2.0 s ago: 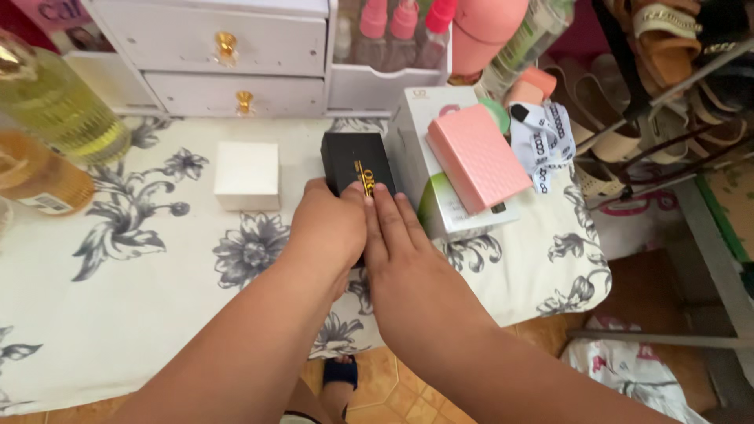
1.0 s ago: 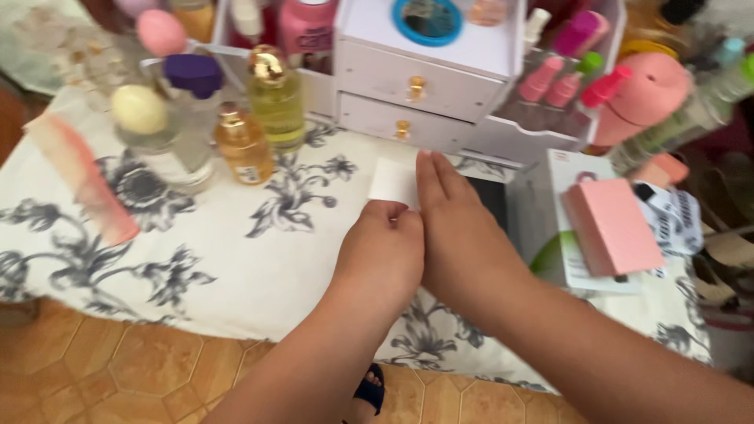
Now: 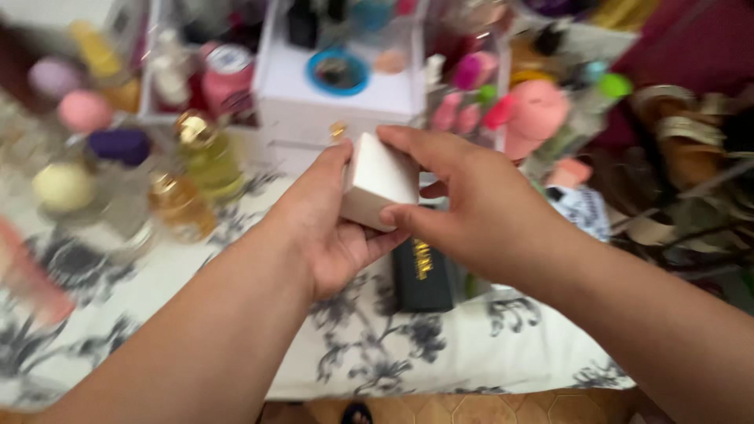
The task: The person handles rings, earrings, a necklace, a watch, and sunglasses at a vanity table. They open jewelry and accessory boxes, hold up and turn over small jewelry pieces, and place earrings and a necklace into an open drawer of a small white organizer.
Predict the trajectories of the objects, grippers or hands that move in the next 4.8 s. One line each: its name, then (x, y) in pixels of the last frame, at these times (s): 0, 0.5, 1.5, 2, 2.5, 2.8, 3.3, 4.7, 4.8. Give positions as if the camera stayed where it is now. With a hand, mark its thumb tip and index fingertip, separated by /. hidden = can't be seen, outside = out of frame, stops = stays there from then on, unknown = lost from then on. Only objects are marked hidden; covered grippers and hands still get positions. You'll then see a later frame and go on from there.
small white ring box: (379, 183) (531, 139) (551, 76) (551, 69) (603, 23) (621, 55) (488, 124) (495, 127) (495, 126)
left hand: (341, 140)/(387, 160) (531, 67)/(577, 110) (534, 32)/(589, 81) (493, 38)/(592, 72) outside/(688, 18) outside/(725, 45) (456, 34)/(555, 122) (474, 46)/(566, 118) (473, 48)/(565, 119)
right hand: (385, 220)/(380, 127) (537, 185)/(563, 68) outside/(561, 35) outside outside outside outside/(509, 95) outside/(525, 92) outside/(525, 91)

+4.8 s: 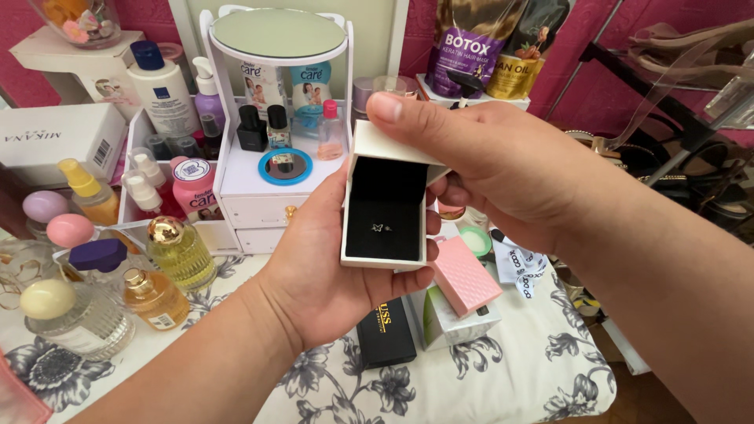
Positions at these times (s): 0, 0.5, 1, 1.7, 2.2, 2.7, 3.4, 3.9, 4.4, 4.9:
small white ring box: (386, 198) (381, 219) (386, 251) (312, 334) (357, 289) (373, 278) (380, 285) (410, 281) (437, 284) (427, 281)
white and green carton: (450, 313) (450, 313) (450, 313) (450, 313) (450, 313) (450, 313) (450, 313) (452, 269) (477, 272) (464, 267)
left hand: (355, 151)/(428, 188) (362, 172)/(405, 194) (373, 218)/(402, 224) (317, 310)/(317, 323) (351, 279)/(350, 293) (359, 270)/(352, 279) (372, 276)/(359, 292) (403, 271)/(387, 288) (426, 276)/(403, 291) (391, 257)/(362, 264)
right hand: (393, 102)/(394, 174) (395, 154)/(385, 207) (377, 254)/(385, 211) (326, 377)/(328, 305) (377, 321)/(379, 276) (366, 354)/(405, 276) (446, 378)/(456, 363) (456, 335)/(514, 300) (481, 338)/(540, 301) (501, 292)/(560, 232)

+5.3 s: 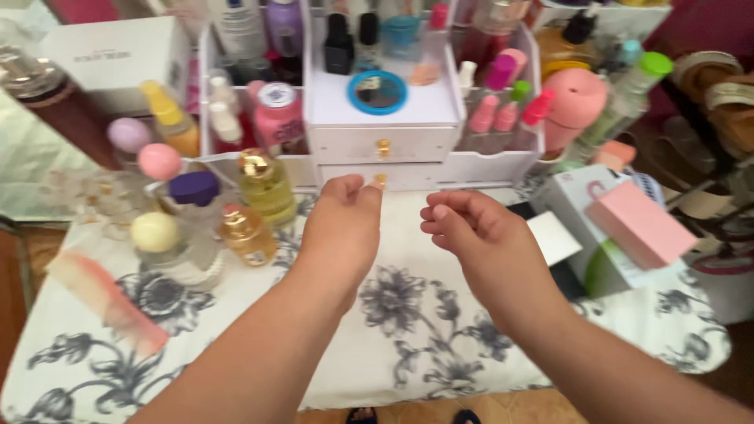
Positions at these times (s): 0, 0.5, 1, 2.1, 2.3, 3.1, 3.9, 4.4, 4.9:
small white drawer with gold knob: (386, 177) (371, 176) (374, 192) (393, 225) stops
gold pendant necklace: hidden hidden (361, 193) (361, 193) (374, 196) (423, 207) (404, 188) (429, 185) (400, 217)
left hand: (373, 185)/(361, 178) (366, 201)/(357, 192) (347, 213)/(326, 206) (359, 235)/(365, 228) (371, 234)/(375, 225) (412, 219)/(416, 207) (350, 131)/(357, 155) (374, 144)/(369, 157) (356, 136)/(350, 157)
right hand: (440, 212)/(428, 204) (396, 209)/(387, 178) (388, 241)/(382, 220) (408, 240)/(406, 233) (403, 246)/(408, 239) (438, 217)/(438, 213) (528, 132)/(517, 120) (550, 158)/(538, 151) (503, 208)/(493, 206)

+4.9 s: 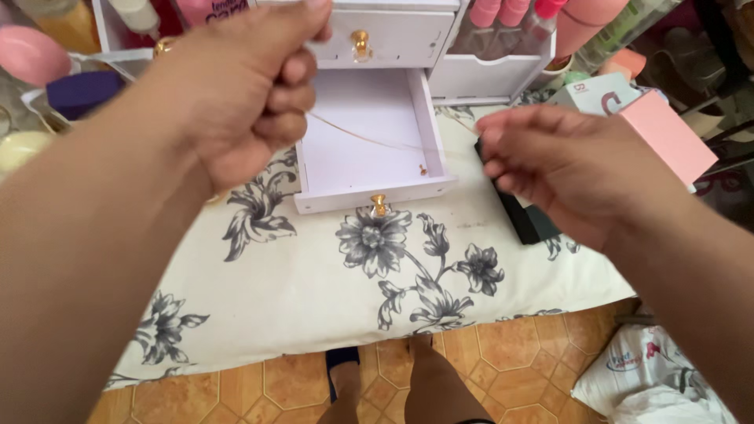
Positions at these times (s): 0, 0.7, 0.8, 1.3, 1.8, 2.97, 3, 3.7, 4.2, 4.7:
gold pendant necklace: (377, 141) (426, 143) (446, 154) outside outside outside outside (306, 166) (289, 230) hidden
left hand: (319, 11)/(310, 45) (511, 14)/(526, 17) outside outside outside unknown
right hand: (504, 133)/(491, 131) outside/(448, 39) outside/(453, 42) outside unknown

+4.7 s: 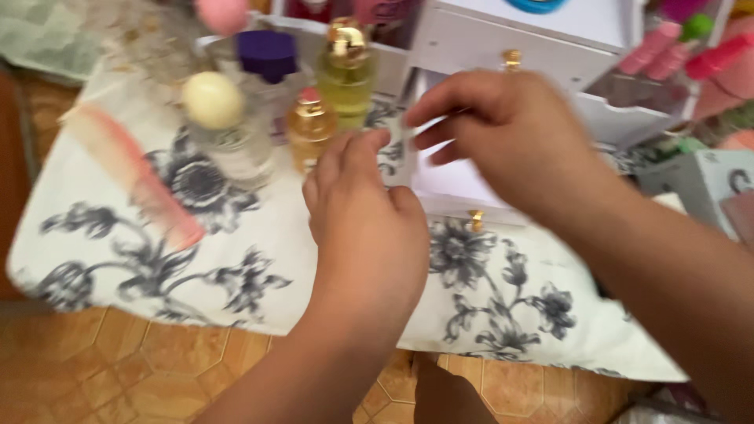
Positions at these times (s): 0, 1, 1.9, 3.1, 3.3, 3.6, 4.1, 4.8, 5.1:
small gold stud earring: (538, 200) (538, 200) hidden hidden hidden (529, 179) (592, 136) hidden hidden
left hand: (396, 191)/(384, 132) (424, 206)/(438, 151) (417, 209)/(434, 193) (462, 154)/(464, 123) (433, 159)/(418, 104) (451, 154)/(458, 152) (450, 162)/(460, 157) outside outside
right hand: (452, 126)/(413, 118) (499, 147)/(489, 141) (517, 204)/(523, 189) (520, 173)/(522, 164) (533, 186)/(532, 169) (524, 192)/(531, 179) (510, 192)/(525, 185) outside outside

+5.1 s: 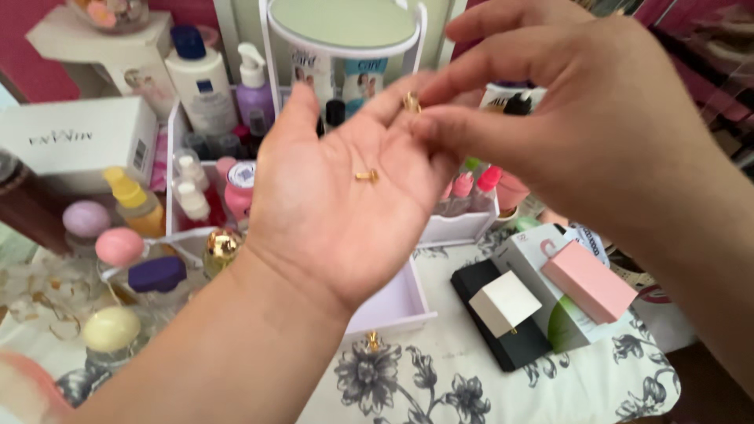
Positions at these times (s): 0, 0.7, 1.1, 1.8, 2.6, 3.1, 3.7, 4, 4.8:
gold flower-shaped earring: (411, 104) (384, 125) (381, 120) (369, 125) (410, 179) (416, 180) (411, 171) (412, 170) (417, 179)
small gold stud earring: (368, 177) (377, 162) (377, 162) (339, 159) (382, 208) (377, 197) (406, 189) (424, 185) (421, 181)
left hand: (303, 74)/(456, 59) (274, 56)/(458, 22) (274, 41)/(462, 17) (271, 14)/(470, 58) (334, 73)/(488, 118) (327, 74)/(470, 125) (323, 91)/(471, 125) (325, 79)/(471, 103) (322, 79)/(485, 109)
right hand: (432, 130)/(434, 95) (433, 126)/(408, 111) (414, 153)/(412, 132) (440, 182)/(417, 134) (431, 224)/(406, 185) (391, 219)/(387, 186) (409, 209)/(393, 186) (436, 201)/(421, 183) (445, 177)/(427, 154)

